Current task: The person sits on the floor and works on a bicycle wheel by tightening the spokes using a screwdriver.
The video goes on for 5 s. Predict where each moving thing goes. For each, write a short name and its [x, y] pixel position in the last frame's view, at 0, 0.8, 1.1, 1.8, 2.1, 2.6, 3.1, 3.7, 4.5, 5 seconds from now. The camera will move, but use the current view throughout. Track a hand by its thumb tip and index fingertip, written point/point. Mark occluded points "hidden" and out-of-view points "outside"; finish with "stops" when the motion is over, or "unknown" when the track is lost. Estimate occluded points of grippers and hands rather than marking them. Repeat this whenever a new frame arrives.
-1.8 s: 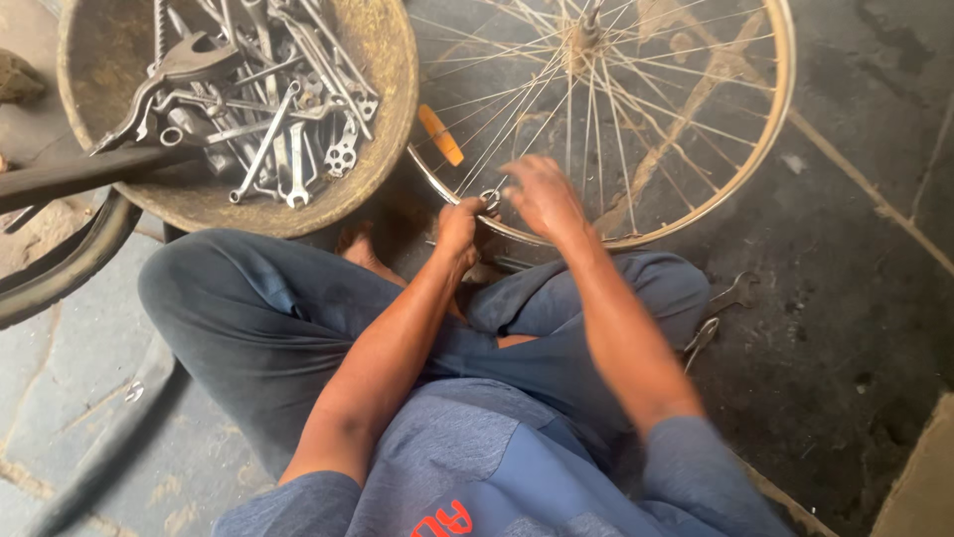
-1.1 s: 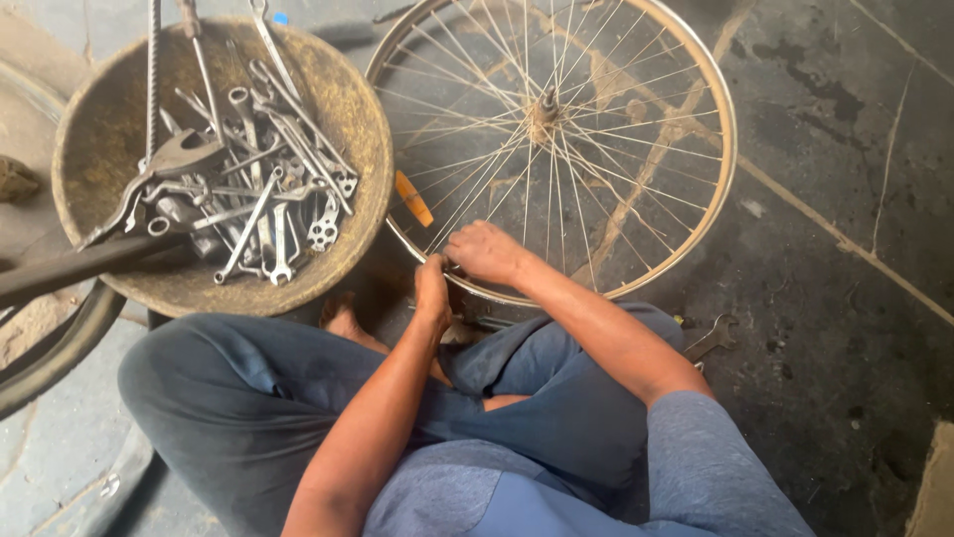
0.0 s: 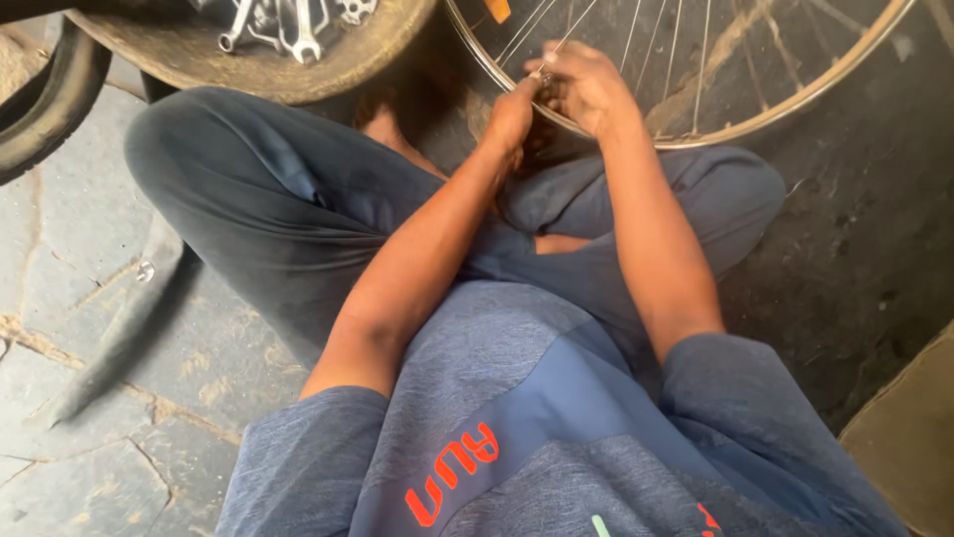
spoked bicycle wheel with orange reflector: [671, 45] [662, 107] [661, 109] [655, 101] [662, 114] [672, 155] [675, 136] [647, 108] [682, 12] outside
small round metal spoke wrench: [543, 73] [531, 111] [527, 113] [525, 117] [525, 107] hidden hidden [536, 102] [570, 105] hidden
left hand: [530, 73]/[550, 94] [504, 85]/[543, 105] [501, 93]/[536, 115] [486, 89]/[529, 113] [496, 92]/[536, 118] [505, 114]/[535, 138] [509, 98]/[537, 120] [525, 102]/[540, 113] [568, 119]/[530, 135] [564, 107]/[552, 106]
right hand: [557, 57]/[554, 46] [541, 105]/[531, 90] [533, 103]/[533, 96] [521, 98]/[534, 110] [529, 96]/[536, 115] [532, 131]/[541, 140] unknown

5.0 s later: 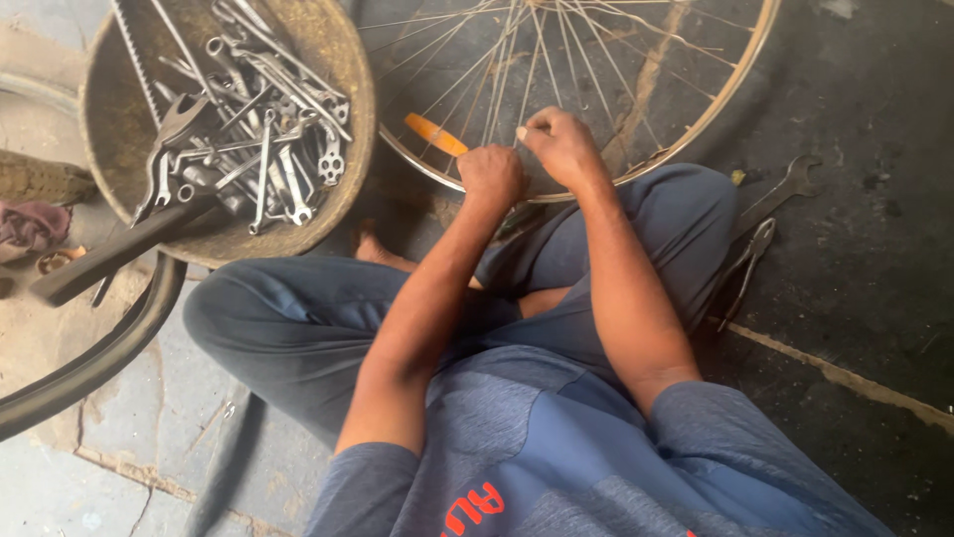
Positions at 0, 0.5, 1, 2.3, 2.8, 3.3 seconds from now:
spoked bicycle wheel with orange reflector: [552, 30] outside outside hidden [610, 146] [603, 137]
left hand: [516, 168]/[506, 168] [506, 186]/[495, 182] [519, 177]/[503, 172] unknown
right hand: [522, 130]/[532, 126] [512, 129]/[524, 125] [511, 134]/[525, 129] [537, 249]/[537, 226] [533, 223]/[534, 216] [547, 225]/[544, 209]

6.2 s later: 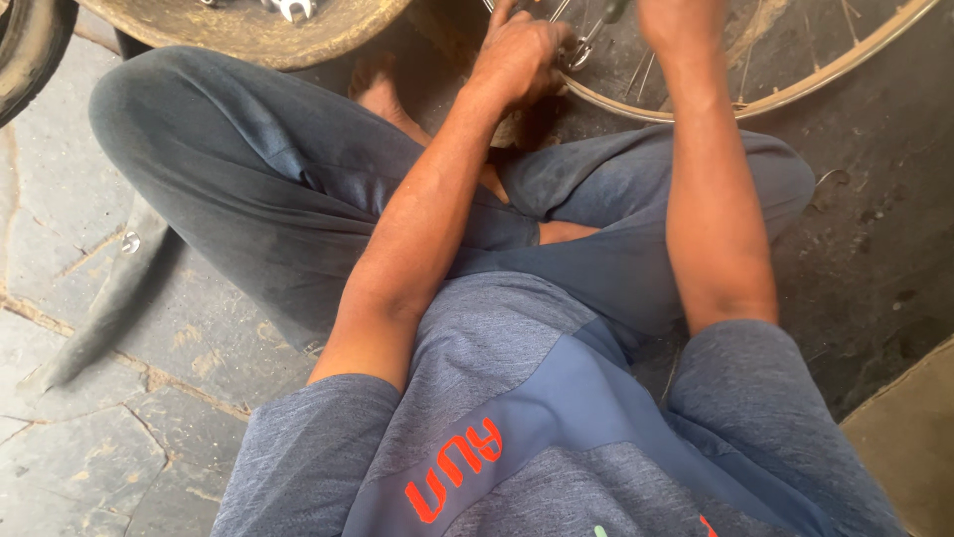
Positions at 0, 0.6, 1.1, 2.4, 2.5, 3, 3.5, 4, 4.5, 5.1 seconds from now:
spoked bicycle wheel with orange reflector: [745, 36] [741, 58] [755, 29] outside outside outside outside outside outside outside
small round metal spoke wrench: [575, 54] [576, 58] [572, 52] hidden hidden [559, 65] [557, 59] [560, 65] [547, 74] [555, 86]
dark-handled screwdriver: [608, 16] [618, 30] outside [507, 127] stops
left hand: [560, 86]/[567, 50] [561, 90]/[568, 48] [556, 83]/[567, 37] outside outside outside outside outside outside outside
right hand: outside [671, 25]/[691, 26] [625, 1]/outside [532, 53]/[550, 65] [536, 56]/[552, 64] [572, 38]/[554, 13] [567, 47]/[558, 16] [550, 55]/[556, 42] [547, 61]/[558, 63] [563, 61]/[560, 65]

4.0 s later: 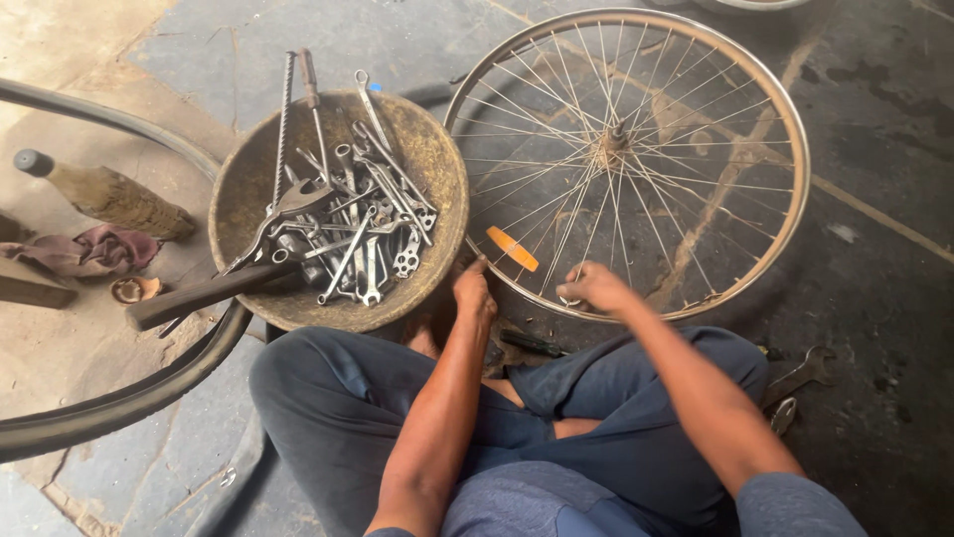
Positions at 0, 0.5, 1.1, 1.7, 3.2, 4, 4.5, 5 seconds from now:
small round metal spoke wrench: [571, 295] [570, 303] [579, 310] hidden [592, 290] [577, 299] [568, 299] [563, 300]
left hand: [484, 254]/[478, 248] [490, 261]/[482, 259] [491, 264]/[486, 261] [495, 264]/[490, 263] [494, 260]/[487, 255] [492, 255]/[481, 249] stops
right hand: [560, 290]/[564, 282] [566, 295]/[576, 295] [579, 293]/[578, 296] [590, 286]/[590, 288] [589, 290]/[593, 281] [573, 282]/[572, 289] [568, 289]/[562, 288] [553, 290]/[569, 303]

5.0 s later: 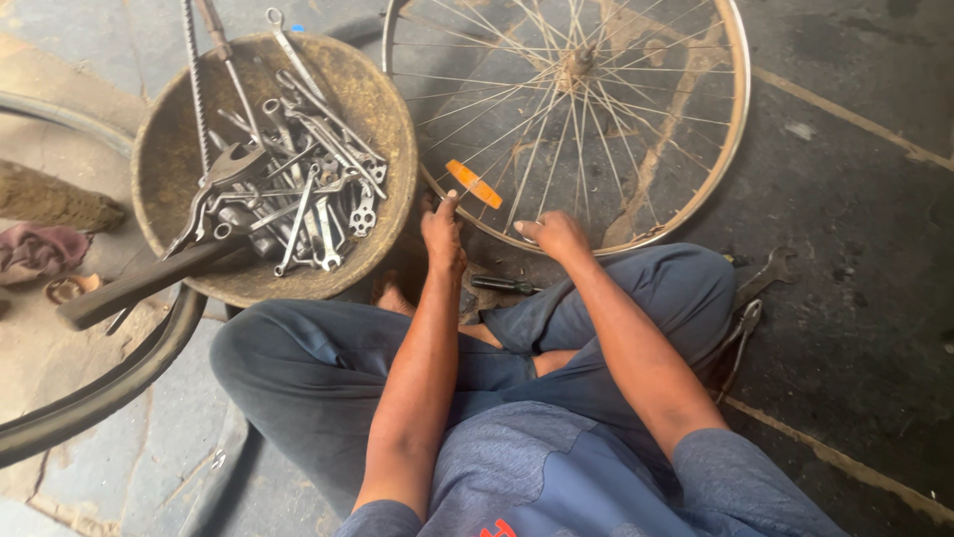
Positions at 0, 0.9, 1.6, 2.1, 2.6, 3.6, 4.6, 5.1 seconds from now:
spoked bicycle wheel with orange reflector: [575, 70] [577, 65] [579, 83] [611, 207] [617, 222] [611, 219] [608, 210] [611, 209]
small round metal spoke wrench: [531, 234] [545, 226] [538, 227] [553, 223] [546, 224] [543, 230] [536, 234] [534, 234]
left hand: [451, 194]/[431, 189] [454, 192]/[436, 188] [453, 192]/[435, 190] [454, 200]/[442, 189] [455, 201]/[452, 198] [457, 200]/[450, 195] [453, 202]/[440, 189] [455, 201]/[438, 190]
right hand: [519, 225]/[538, 236] [546, 224]/[538, 219] [541, 222]/[534, 216] [550, 214]/[545, 210] [548, 212]/[546, 216] [549, 221]/[542, 220] [535, 223]/[535, 223] [531, 225]/[528, 225]

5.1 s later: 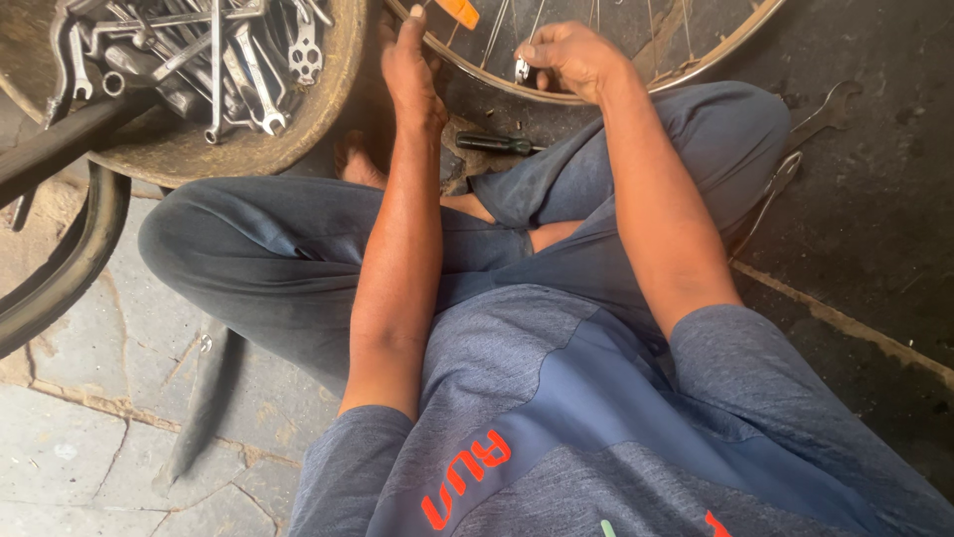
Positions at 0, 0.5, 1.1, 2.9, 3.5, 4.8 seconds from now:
small round metal spoke wrench: [523, 67] [522, 69] [544, 20] hidden [518, 52] [503, 67]
left hand: [416, 19]/[391, 3] [419, 18]/[395, 1] [420, 22]/[400, 3] [431, 31]/[405, 20] [429, 35]/[394, 17] [425, 35]/[391, 14]
right hand: [519, 54]/[516, 53] [511, 52]/[534, 61] [551, 9]/[544, 11] unknown

